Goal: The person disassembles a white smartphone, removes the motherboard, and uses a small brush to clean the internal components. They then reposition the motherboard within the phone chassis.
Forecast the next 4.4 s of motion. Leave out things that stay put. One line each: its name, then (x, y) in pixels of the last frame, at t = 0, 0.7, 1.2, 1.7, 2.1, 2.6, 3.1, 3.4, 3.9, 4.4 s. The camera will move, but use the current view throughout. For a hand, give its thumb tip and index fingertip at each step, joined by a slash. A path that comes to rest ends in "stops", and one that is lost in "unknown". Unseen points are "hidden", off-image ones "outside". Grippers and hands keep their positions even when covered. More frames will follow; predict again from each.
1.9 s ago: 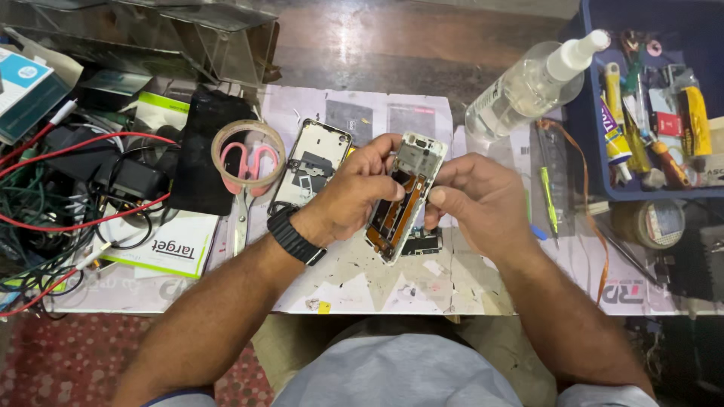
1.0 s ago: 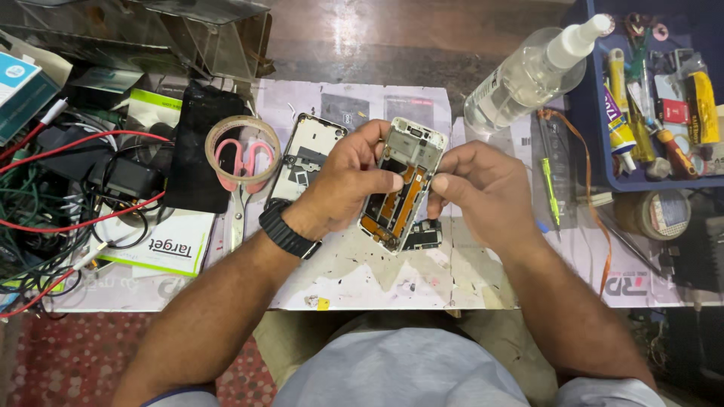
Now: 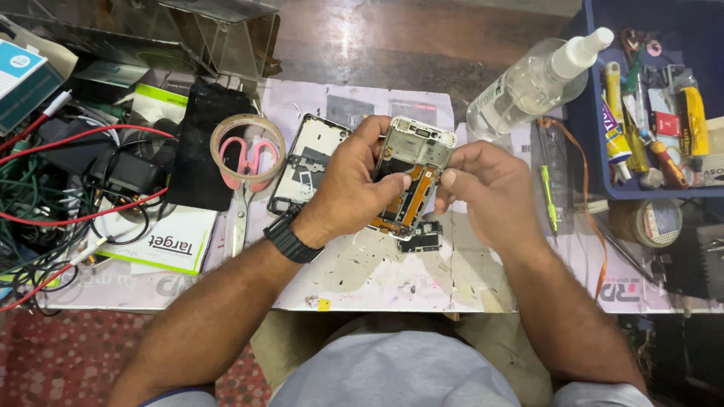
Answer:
white smartphone chassis with orange flex cables: (409, 179) (408, 177) (412, 187) (409, 184) (386, 164) (384, 160) (389, 166) (394, 175) (401, 186) (402, 187)
small black and green motherboard: (420, 236) (420, 236) (420, 236) (420, 236) (420, 236) (419, 242) (454, 177) (452, 152) stops
left hand: (406, 177)/(410, 130) (403, 175)/(407, 129) (414, 180)/(421, 132) (410, 169)/(419, 132) (384, 157)/(384, 122) (384, 152)/(385, 108) (393, 156)/(399, 113) (402, 168)/(414, 130) (405, 180)/(419, 143) (404, 181)/(419, 146)
right hand: (447, 176)/(445, 167) (447, 176)/(446, 167) (431, 186)/(444, 151) (428, 180)/(435, 155) (450, 224)/(450, 209) (430, 254)/(427, 230) (474, 178)/(472, 168) (474, 154)/(475, 145) (467, 158)/(468, 146) (467, 165)/(459, 133)

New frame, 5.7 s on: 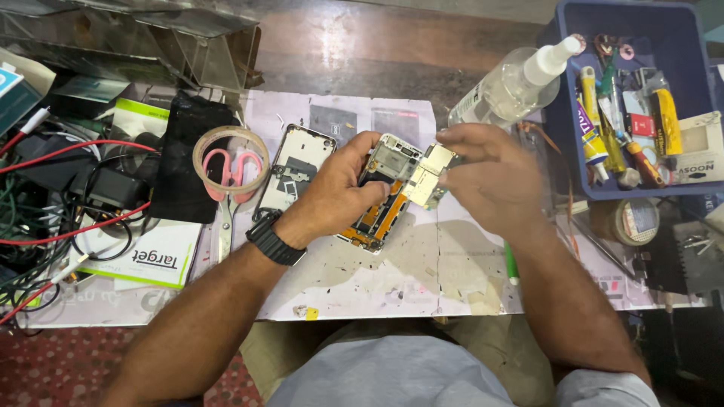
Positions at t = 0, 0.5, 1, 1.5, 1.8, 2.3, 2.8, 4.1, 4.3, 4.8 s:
small black and green motherboard: (431, 175) (441, 174) (441, 177) (443, 175) (447, 173) (429, 155) (423, 164) (404, 172) stops
right hand: (447, 181)/(442, 175) (448, 179)/(452, 176) (453, 174)/(455, 176) (454, 173)/(456, 174) (458, 171)/(457, 163) (447, 168)/(448, 141) (442, 170)/(446, 150) (425, 179)/(427, 163) stops

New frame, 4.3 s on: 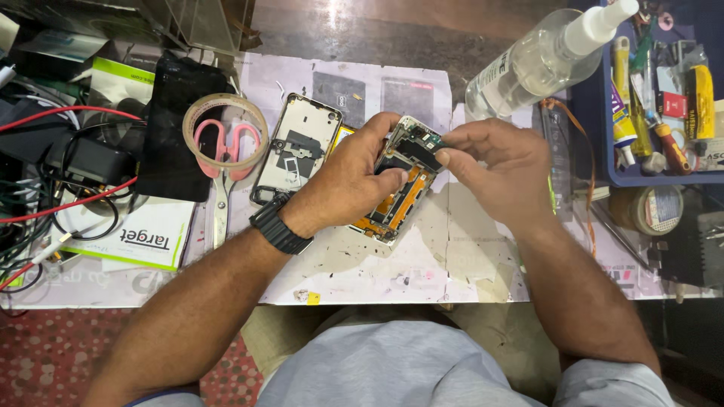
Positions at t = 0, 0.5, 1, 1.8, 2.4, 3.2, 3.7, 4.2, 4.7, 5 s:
left hand: (403, 176)/(410, 128) (402, 176)/(409, 128) (400, 176)/(411, 132) (389, 165)/(417, 137) (387, 173)/(420, 138) (390, 174)/(422, 140) (396, 179)/(421, 139) (404, 179)/(421, 136) (414, 159)/(420, 138) (412, 159)/(420, 136)

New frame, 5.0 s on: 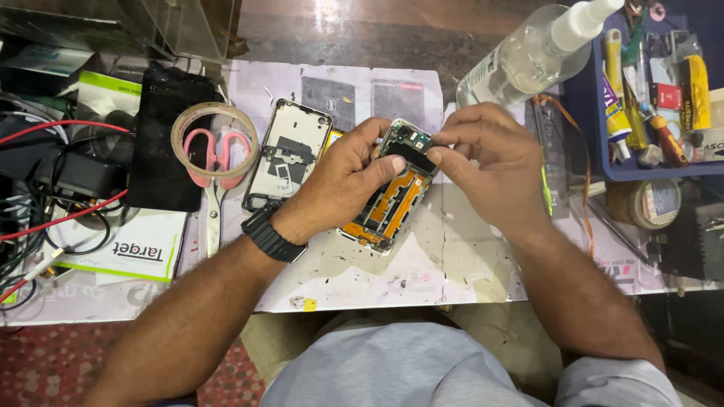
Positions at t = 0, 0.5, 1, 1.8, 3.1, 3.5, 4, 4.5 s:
white smartphone chassis with orange flex cables: (389, 188) (393, 180) (393, 180) (398, 174) (402, 168) (398, 172) stops
small black and green motherboard: (409, 148) (412, 139) (412, 140) (415, 136) (423, 133) (418, 137) (416, 144) (416, 147)
left hand: (402, 161)/(409, 137) (399, 154)/(405, 131) (389, 171)/(404, 128) (391, 169)/(401, 122) (393, 140)/(408, 135) (387, 135)/(400, 151) (381, 134)/(396, 152) (387, 138)/(394, 144)
right hand: (435, 155)/(437, 137) (436, 157)/(432, 124) (433, 157)/(431, 122) (429, 160)/(430, 118) (436, 157)/(441, 115) (434, 161)/(438, 119) (430, 168)/(430, 126) (430, 170)/(430, 129)

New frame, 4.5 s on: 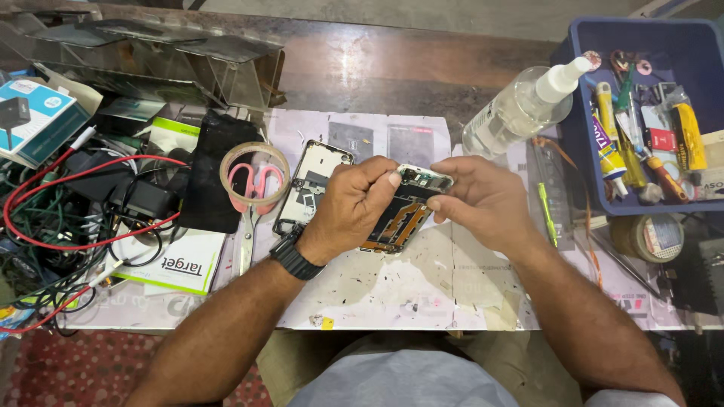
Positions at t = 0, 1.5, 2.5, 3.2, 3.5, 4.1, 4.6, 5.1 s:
white smartphone chassis with orange flex cables: (404, 209) (403, 214) (400, 210) (404, 215) (406, 219) (398, 221) (410, 225) (414, 228)
small black and green motherboard: (422, 184) (418, 189) (413, 185) (414, 185) (416, 186) (415, 189) (425, 197) (431, 203)
left hand: (396, 175)/(402, 181) (396, 176)/(403, 176) (391, 172)/(400, 170) (394, 198)/(409, 181) (394, 207)/(421, 181) (403, 204)/(416, 190) (415, 210)/(417, 203) (419, 214)/(419, 204)
right hand: (436, 204)/(435, 169) (432, 211)/(433, 174) (423, 207)/(436, 172) (425, 208)/(442, 172) (429, 205)/(445, 169) (426, 210)/(438, 174) (434, 204)/(432, 186) (430, 208)/(434, 183)

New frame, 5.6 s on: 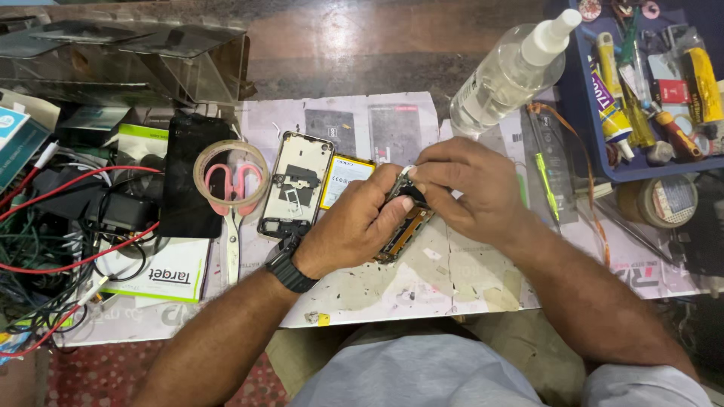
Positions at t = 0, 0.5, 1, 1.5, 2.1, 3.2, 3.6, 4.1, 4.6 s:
white smartphone chassis with orange flex cables: (404, 215) (407, 217) (383, 188) (392, 192) (393, 198) (395, 203) stops
small black and green motherboard: (414, 189) (418, 191) (389, 145) (401, 159) (404, 167) (405, 174) (403, 169) (412, 169) (412, 172)
left hand: (407, 201)/(411, 183) (412, 206)/(409, 188) (374, 160)/(382, 153) (389, 171)/(389, 164) (396, 177)/(387, 176) (401, 183)/(382, 188) (398, 178)/(385, 183) (388, 175)/(394, 167) (388, 177)/(392, 169)
right hand: (420, 186)/(417, 172) (425, 181)/(427, 171) (425, 188)/(414, 160) (425, 183)/(424, 174) (423, 183)/(423, 180) (429, 171)/(428, 181) (422, 178)/(422, 177) (426, 182)/(427, 175) (425, 175)/(424, 178)

